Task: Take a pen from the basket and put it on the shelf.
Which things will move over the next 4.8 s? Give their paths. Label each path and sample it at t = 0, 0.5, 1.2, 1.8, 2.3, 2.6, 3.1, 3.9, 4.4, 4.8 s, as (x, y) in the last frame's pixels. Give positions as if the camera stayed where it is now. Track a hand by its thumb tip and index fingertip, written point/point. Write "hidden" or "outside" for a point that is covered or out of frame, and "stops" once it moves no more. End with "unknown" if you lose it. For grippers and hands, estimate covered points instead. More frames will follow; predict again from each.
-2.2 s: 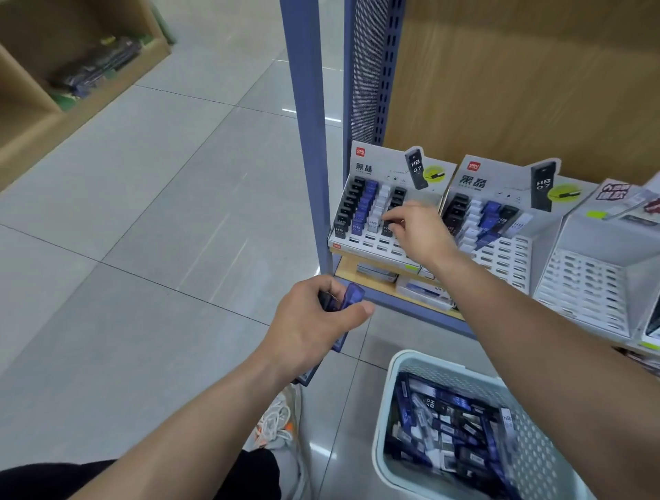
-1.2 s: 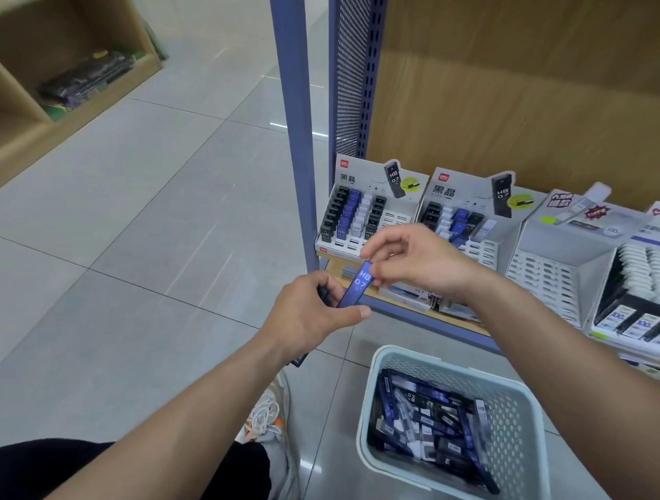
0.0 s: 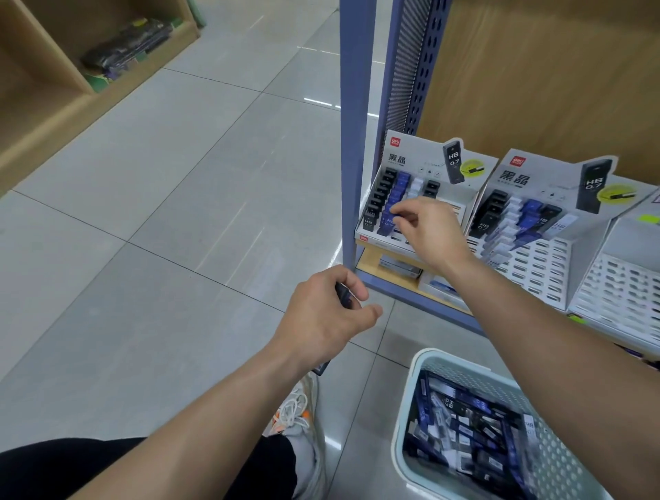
black pencil lead case: hidden hidden (462, 335) (515, 318) (490, 279) (446, 250) (425, 223) (416, 229) (421, 234) (421, 234)
black pencil lead case: hidden hidden hidden hidden hidden hidden hidden (326, 334) (368, 359) (446, 361)
blue pencil lead case: hidden hidden hidden hidden hidden hidden hidden hidden (346, 341) (359, 341)
left hand: (380, 306)/(362, 300) (383, 280)/(363, 283) (522, 270)/(473, 285) (508, 297)/(489, 291) (410, 285)/(412, 274) (356, 282)/(354, 281) (351, 279)/(347, 279) (357, 264)/(349, 273) (390, 253)/(379, 275) (430, 263)/(411, 275)
right hand: (398, 218)/(390, 210) (412, 227)/(404, 213) (451, 369)/(467, 350) (539, 326)/(532, 330) (489, 288)/(479, 250) (448, 246)/(428, 227) (435, 218)/(437, 212) (429, 226)/(418, 215) (357, 339)/(377, 328) (446, 347)/(431, 326)

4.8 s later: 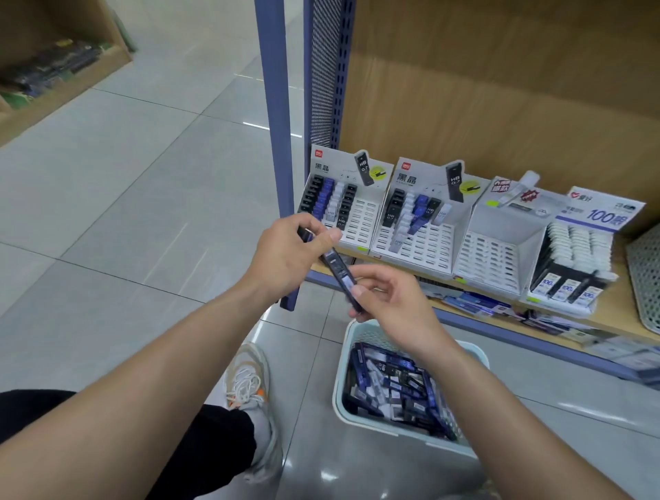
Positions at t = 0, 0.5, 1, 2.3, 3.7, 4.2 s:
black pencil lead case: (343, 278) (360, 268) (365, 281) (390, 219) stops
blue pencil lead case: (293, 291) (295, 299) (297, 301) (296, 293) (386, 273) (476, 253)
black pencil lead case: hidden hidden hidden hidden (368, 234) (411, 218)
left hand: (338, 228)/(327, 240) (351, 239)/(343, 247) (346, 250)/(339, 249) (329, 257)/(330, 259) (402, 227)/(379, 248) (461, 230)/(454, 229)
right hand: (354, 288)/(342, 273) (362, 269)/(349, 271) (365, 283)/(360, 243) (397, 215)/(396, 209) (390, 299)/(388, 292) (480, 278)/(472, 253)

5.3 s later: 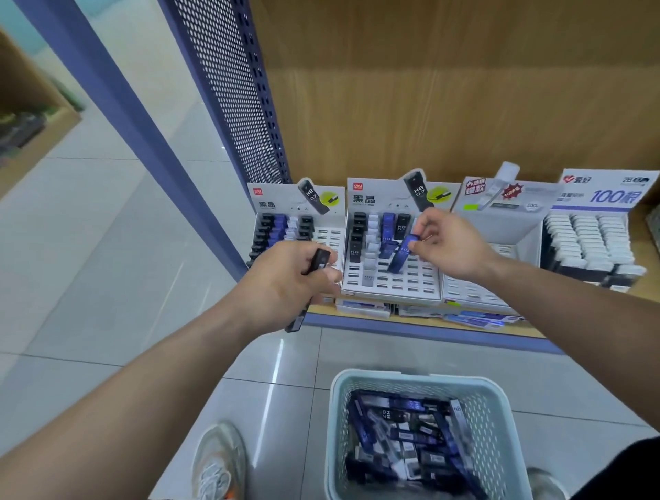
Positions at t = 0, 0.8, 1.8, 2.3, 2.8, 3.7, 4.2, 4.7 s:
blue pencil lead case: (402, 254) (388, 255) hidden hidden hidden (386, 255) stops
black pencil lead case: (308, 287) (298, 267) (350, 259) (335, 286) (338, 308) (408, 239) (359, 247) (354, 253)
left hand: (334, 270)/(342, 268) (295, 279)/(315, 258) (342, 276)/(336, 263) (332, 279)/(324, 261) (341, 301)/(335, 287) (326, 288)/(319, 262) (321, 292)/(316, 270) (304, 292)/(300, 272)
right hand: (409, 243)/(416, 236) (398, 245)/(397, 249) (383, 257)/(380, 243) (352, 298)/(350, 295) (338, 281)/(340, 270) (421, 229)/(418, 225) (368, 229)/(370, 224) (362, 239)/(355, 235)

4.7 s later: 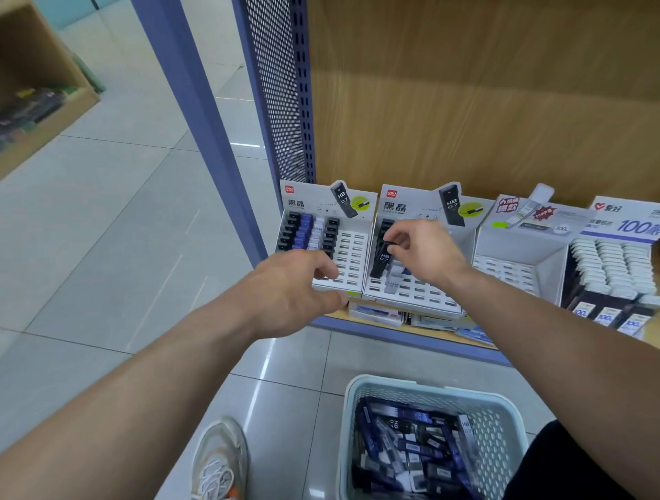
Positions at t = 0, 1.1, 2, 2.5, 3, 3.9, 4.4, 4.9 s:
light blue plastic basket: (431, 446) (431, 446) (425, 450) (424, 449) (423, 448) (423, 448) (427, 451) (441, 465)
bunch of pencil lead cases: hidden hidden hidden hidden hidden (426, 477) (416, 451) (434, 442)
left hand: (345, 292)/(339, 273) (370, 377)/(361, 354) (438, 478)/(420, 432) (457, 499)/(436, 440) outside/(447, 453) outside/(439, 444) (435, 474)/(416, 421) (451, 472)/(439, 440)
right hand: (392, 246)/(385, 241) (476, 348)/(475, 322) (508, 434)/(506, 427) (509, 434)/(507, 434) (510, 433)/(509, 436) (508, 433)/(508, 439) (508, 433)/(511, 440) (489, 452)/(492, 444)

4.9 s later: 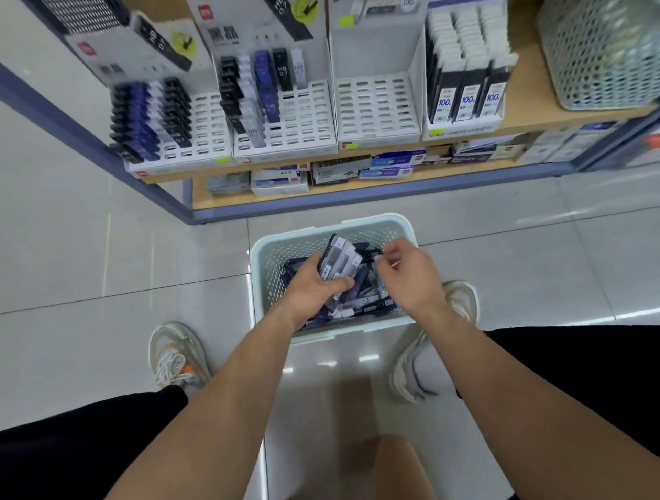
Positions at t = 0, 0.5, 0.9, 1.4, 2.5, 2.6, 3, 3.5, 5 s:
bunch of pencil lead cases: (334, 268) (327, 267) (337, 266) (340, 277) (240, 192) (227, 185) (219, 181) (161, 185) (17, 180)
blue pencil lead case: hidden (358, 274) (360, 277) hidden (404, 151) (409, 139) (361, 147) (272, 114) (181, 79)
left hand: (351, 284)/(340, 265) (350, 280)/(337, 261) (356, 281)/(344, 257) (359, 294)/(350, 267) (282, 201)/(261, 188) (267, 193)/(243, 181) (252, 192)/(228, 176) (190, 189)/(172, 176) (47, 179)/(23, 170)
right hand: (378, 257)/(383, 252) (363, 271)/(358, 257) (376, 234)/(365, 235) (353, 246)/(347, 245) (385, 125)/(367, 125) (400, 112)/(367, 108) (340, 133)/(325, 121) (271, 92)/(270, 84) (192, 75)/(187, 70)

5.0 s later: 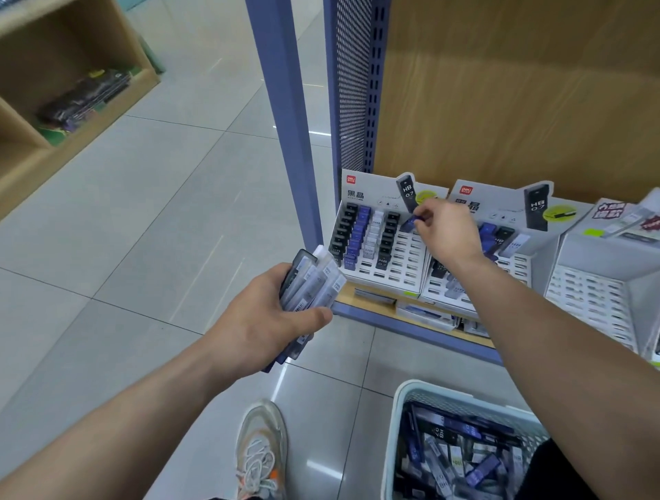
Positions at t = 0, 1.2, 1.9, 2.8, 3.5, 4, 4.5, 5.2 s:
bunch of pencil lead cases: (305, 299) (343, 314) (447, 352) (368, 338) (408, 315) (414, 310) (409, 311) (504, 363)
clear pencil lead case: (322, 299) (363, 310) (509, 340) (493, 270) (525, 246) (521, 250) (517, 251) hidden
left hand: (326, 306)/(313, 292) (376, 322)/(361, 300) (499, 361)/(464, 338) (393, 340)/(380, 333) (431, 316)/(411, 311) (439, 311)/(423, 305) (432, 316)/(412, 309) (547, 371)/(522, 350)
right hand: (420, 220)/(416, 214) (383, 265)/(382, 281) (536, 315)/(534, 296) (504, 252)/(495, 241) (547, 242)/(536, 234) (531, 254)/(528, 248) (529, 247)/(522, 246) (539, 311)/(557, 331)

